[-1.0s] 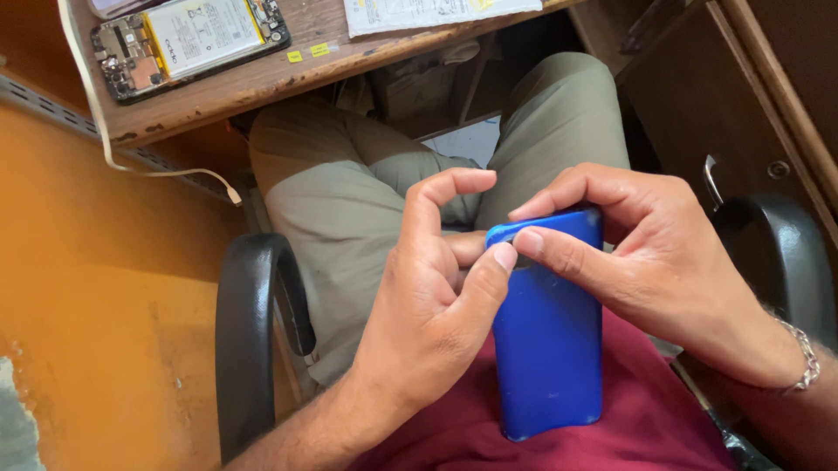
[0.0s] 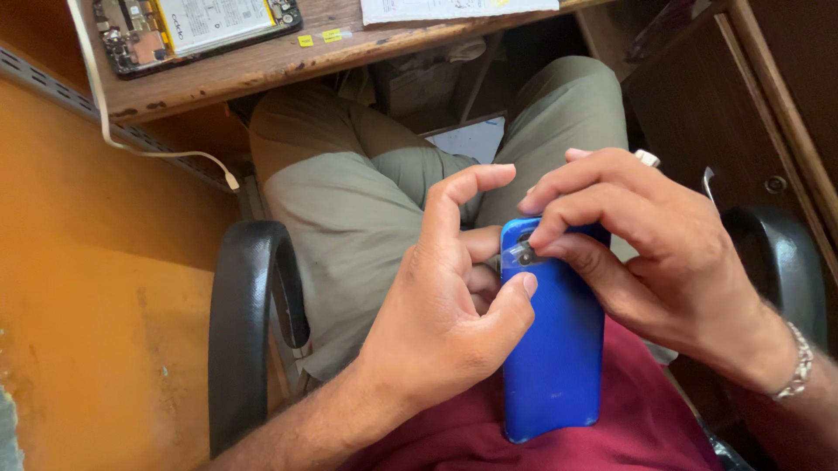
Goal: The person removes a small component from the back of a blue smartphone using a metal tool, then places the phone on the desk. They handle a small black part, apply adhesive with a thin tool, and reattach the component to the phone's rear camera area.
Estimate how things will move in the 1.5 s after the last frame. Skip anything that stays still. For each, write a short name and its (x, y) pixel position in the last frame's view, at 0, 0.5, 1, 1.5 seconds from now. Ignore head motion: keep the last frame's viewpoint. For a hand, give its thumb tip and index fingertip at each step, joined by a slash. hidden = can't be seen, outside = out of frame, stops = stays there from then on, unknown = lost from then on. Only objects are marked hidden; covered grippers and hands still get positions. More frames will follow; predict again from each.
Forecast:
left hand: (526, 285)/(500, 175) (522, 288)/(497, 175) (521, 277)/(499, 174) (519, 254)/(496, 186)
right hand: (544, 248)/(548, 230) (548, 272)/(552, 252) (564, 264)/(558, 193) (536, 242)/(532, 227)

